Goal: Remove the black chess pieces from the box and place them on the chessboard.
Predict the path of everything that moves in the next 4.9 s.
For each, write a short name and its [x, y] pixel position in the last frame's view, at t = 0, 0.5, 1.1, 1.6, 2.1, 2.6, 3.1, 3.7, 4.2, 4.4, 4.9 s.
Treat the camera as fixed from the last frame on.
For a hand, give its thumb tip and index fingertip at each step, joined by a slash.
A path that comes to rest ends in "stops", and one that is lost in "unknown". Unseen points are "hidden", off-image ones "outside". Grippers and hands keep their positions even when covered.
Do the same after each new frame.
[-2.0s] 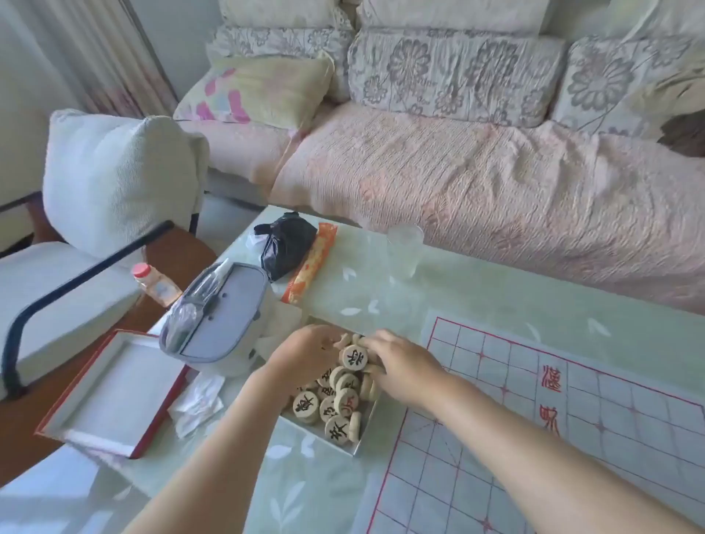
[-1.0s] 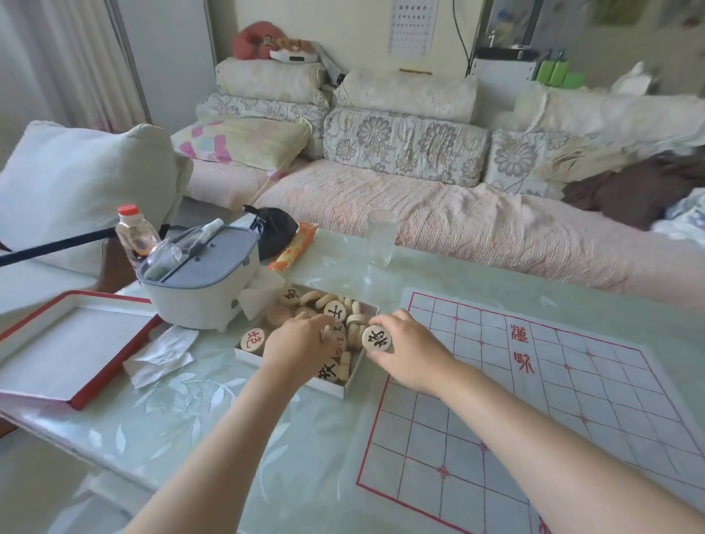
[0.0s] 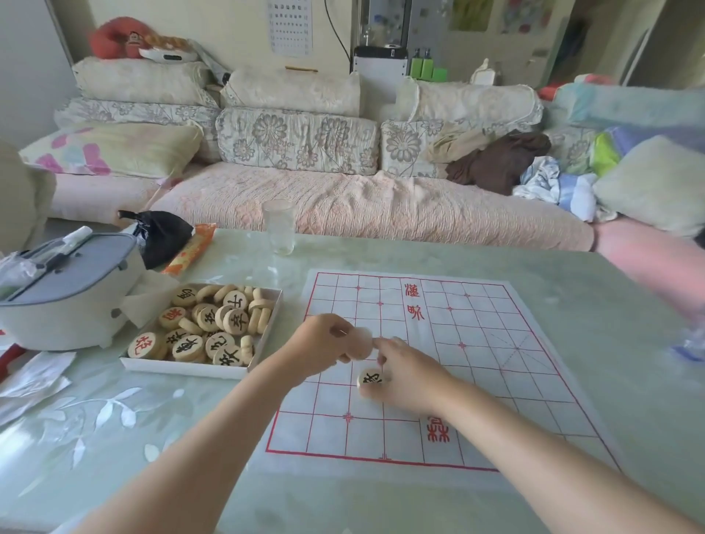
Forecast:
wooden chess piece, black general: [372, 381] [374, 384] [374, 384] [373, 382] [496, 336] [544, 346] stops
wooden chess piece, red soldier: [359, 342] [361, 325] [382, 302] stops
wooden chess piece, black soldier: hidden hidden hidden hidden hidden hidden hidden hidden hidden [209, 310] [190, 296]
left hand: [358, 340]/[356, 339] [322, 329]/[325, 323] [348, 356]/[348, 325] [348, 352]/[345, 322] [437, 372]/[430, 333] [438, 389]/[432, 349] [402, 345]/[394, 317] [214, 317]/[231, 301] [213, 317]/[227, 299] [229, 314]/[229, 294] [180, 292]/[186, 278]
right hand: [361, 384]/[362, 345] [352, 333]/[359, 316] [371, 301]/[377, 300] [360, 389]/[358, 374] [493, 338]/[497, 332] [541, 349]/[543, 341] [454, 330]/[447, 322] [257, 321]/[248, 308] [230, 327]/[230, 309] [218, 304]/[226, 300] [221, 317]/[215, 306]

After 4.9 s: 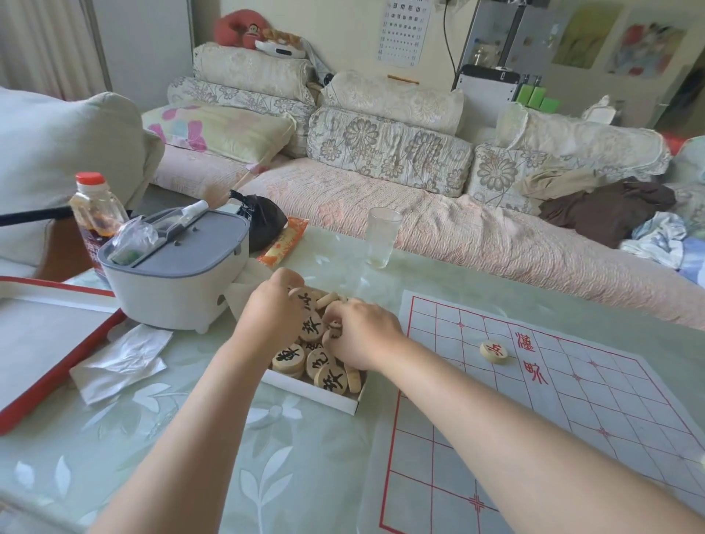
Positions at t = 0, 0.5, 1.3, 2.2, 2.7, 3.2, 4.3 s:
wooden chess piece, black cannon: [334, 328] [342, 334] [590, 387] [594, 360] stops
wooden chess piece, black soldier: [301, 299] [319, 298] [554, 407] [564, 381] [632, 430] hidden [613, 431]
left hand: [292, 293]/[299, 279] [309, 293]/[318, 277] [549, 393]/[568, 393] [559, 376]/[552, 375] [568, 453]/[557, 418] [561, 432]/[552, 399] [336, 343]/[342, 326]
right hand: [331, 331]/[322, 316] [336, 340]/[337, 315] [588, 388]/[597, 372] [562, 398]/[564, 375] [619, 437]/[633, 424] [596, 400]/[597, 408] [353, 345]/[354, 325]

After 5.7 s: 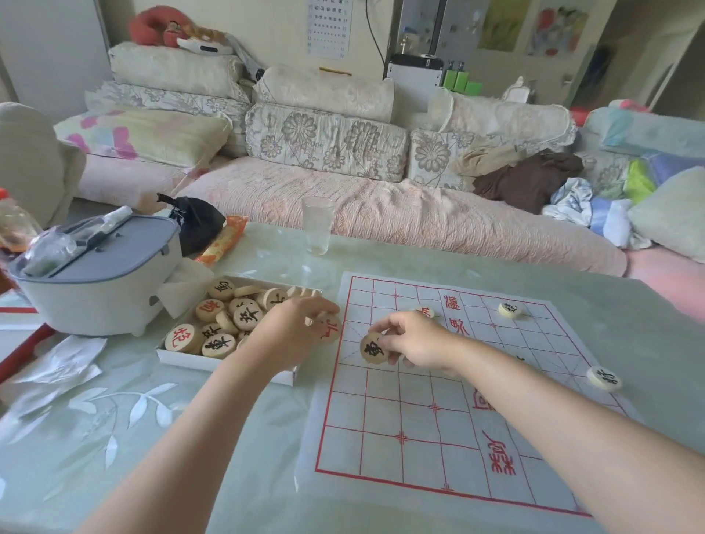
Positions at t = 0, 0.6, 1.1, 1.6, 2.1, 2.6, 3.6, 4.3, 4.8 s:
wooden chess piece, red soldier: [326, 328] [387, 378] [411, 369] [438, 348] [431, 354] stops
wooden chess piece, black chariot: [373, 348] [436, 394] [454, 416] [454, 416] [454, 416] [484, 421] outside outside hidden
left hand: [324, 321]/[339, 307] [387, 373]/[404, 363] [411, 367]/[412, 355] [409, 369]/[410, 351] [416, 388]/[408, 357] [452, 400]/[457, 388] [583, 481]/[563, 435] [443, 381]/[438, 349] [254, 321]/[265, 311]
right hand: [379, 339]/[370, 336] [430, 409]/[420, 372] [425, 392]/[425, 353] [438, 357]/[438, 341] [438, 399]/[437, 390] [466, 431]/[462, 412] outside [478, 398]/[467, 385] [291, 335]/[286, 318]

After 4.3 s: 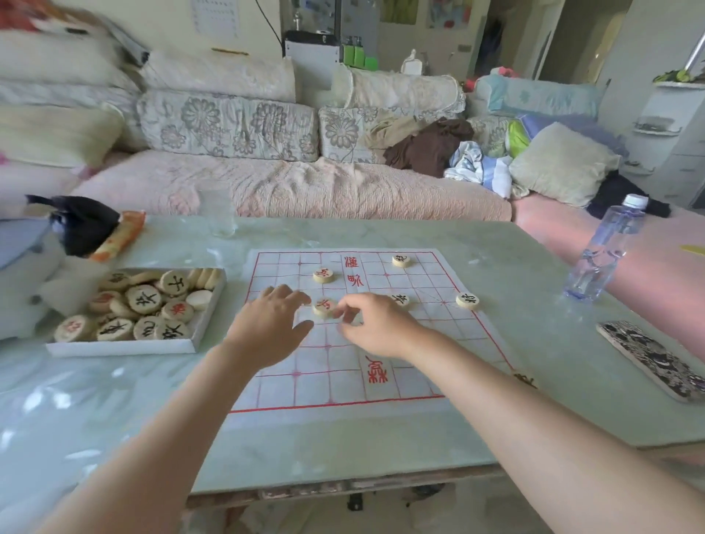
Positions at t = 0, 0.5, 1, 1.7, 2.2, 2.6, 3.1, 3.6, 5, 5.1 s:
wooden chess piece, red chariot: hidden hidden hidden [22, 323] [36, 312] [204, 288] [269, 306] [254, 279] [255, 250] [254, 252]
wooden chess piece, red cannon: [73, 328] [73, 328] [73, 328] [73, 328] [88, 298] [244, 276] [303, 258] hidden hidden hidden
left hand: [313, 318]/[311, 295] [132, 300]/[144, 289] [137, 323]/[137, 300] outside/[7, 303] [15, 308]/[21, 292] [194, 278]/[197, 269] [260, 290]/[266, 286] [249, 269]/[244, 266] [199, 297]/[212, 270] [199, 296]/[212, 269]
right hand: [340, 325]/[333, 318] [176, 308]/[173, 294] [168, 314]/[154, 302] [72, 325]/[56, 303] [82, 312]/[72, 278] [229, 288]/[235, 265] [291, 260]/[302, 256] [285, 254]/[280, 255] [245, 251]/[250, 247] [244, 249]/[247, 243]

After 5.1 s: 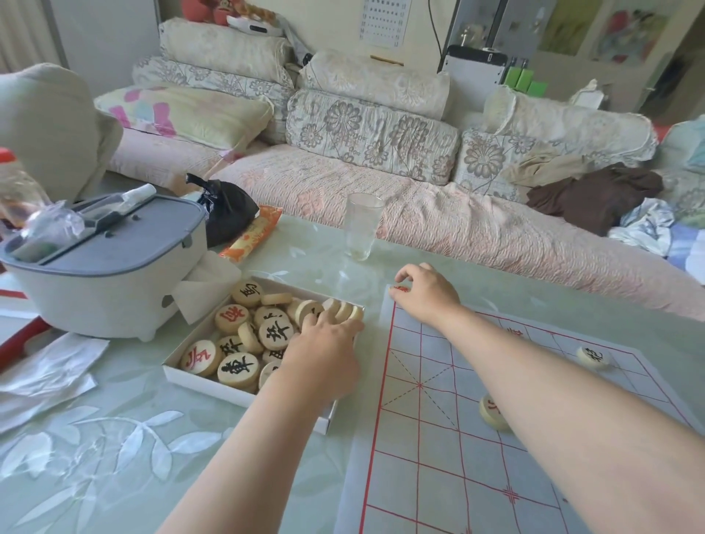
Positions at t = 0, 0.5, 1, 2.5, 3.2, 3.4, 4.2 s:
wooden chess piece, red elephant: [231, 316] [230, 315] [230, 314] [401, 327] stops
wooden chess piece, red soldier: [198, 358] [199, 357] [201, 355] [378, 333] [493, 321] [494, 314] [473, 312]
left hand: [346, 348]/[363, 314] [237, 314]/[257, 291] [170, 347]/[211, 323] [373, 329]/[370, 318] [424, 378]/[427, 346] [424, 391]/[425, 361] [367, 334]/[373, 317]
right hand: [394, 289]/[397, 281] [280, 297]/[273, 292] [212, 323]/[235, 300] [405, 319]/[397, 308] [482, 326]/[490, 317] [486, 316]/[492, 311] [388, 295]/[375, 295]

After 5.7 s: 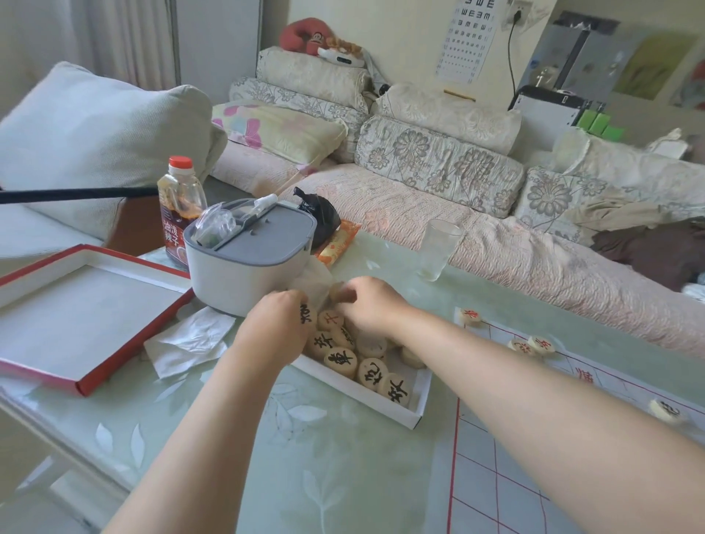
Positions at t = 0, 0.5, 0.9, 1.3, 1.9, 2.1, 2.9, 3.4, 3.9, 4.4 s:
wooden chess piece, black elephant: [304, 314] [303, 318] [349, 317] [451, 338] [500, 364] [541, 386] outside outside outside outside
wooden chess piece, red advisor: [331, 319] [327, 321] [389, 289] [479, 346] hidden hidden [476, 365] stops
left hand: [312, 314]/[303, 299] [307, 321]/[306, 295] [350, 320]/[351, 295] [440, 344]/[444, 318] [484, 381]/[487, 345] [522, 401]/[524, 364] outside outside outside [481, 409]/[481, 394]
right hand: [336, 303]/[332, 298] [318, 333]/[331, 318] [374, 302]/[383, 284] [469, 358]/[478, 336] [492, 348]/[478, 355] [521, 375]/[507, 370] outside outside outside [574, 476]/[551, 458]

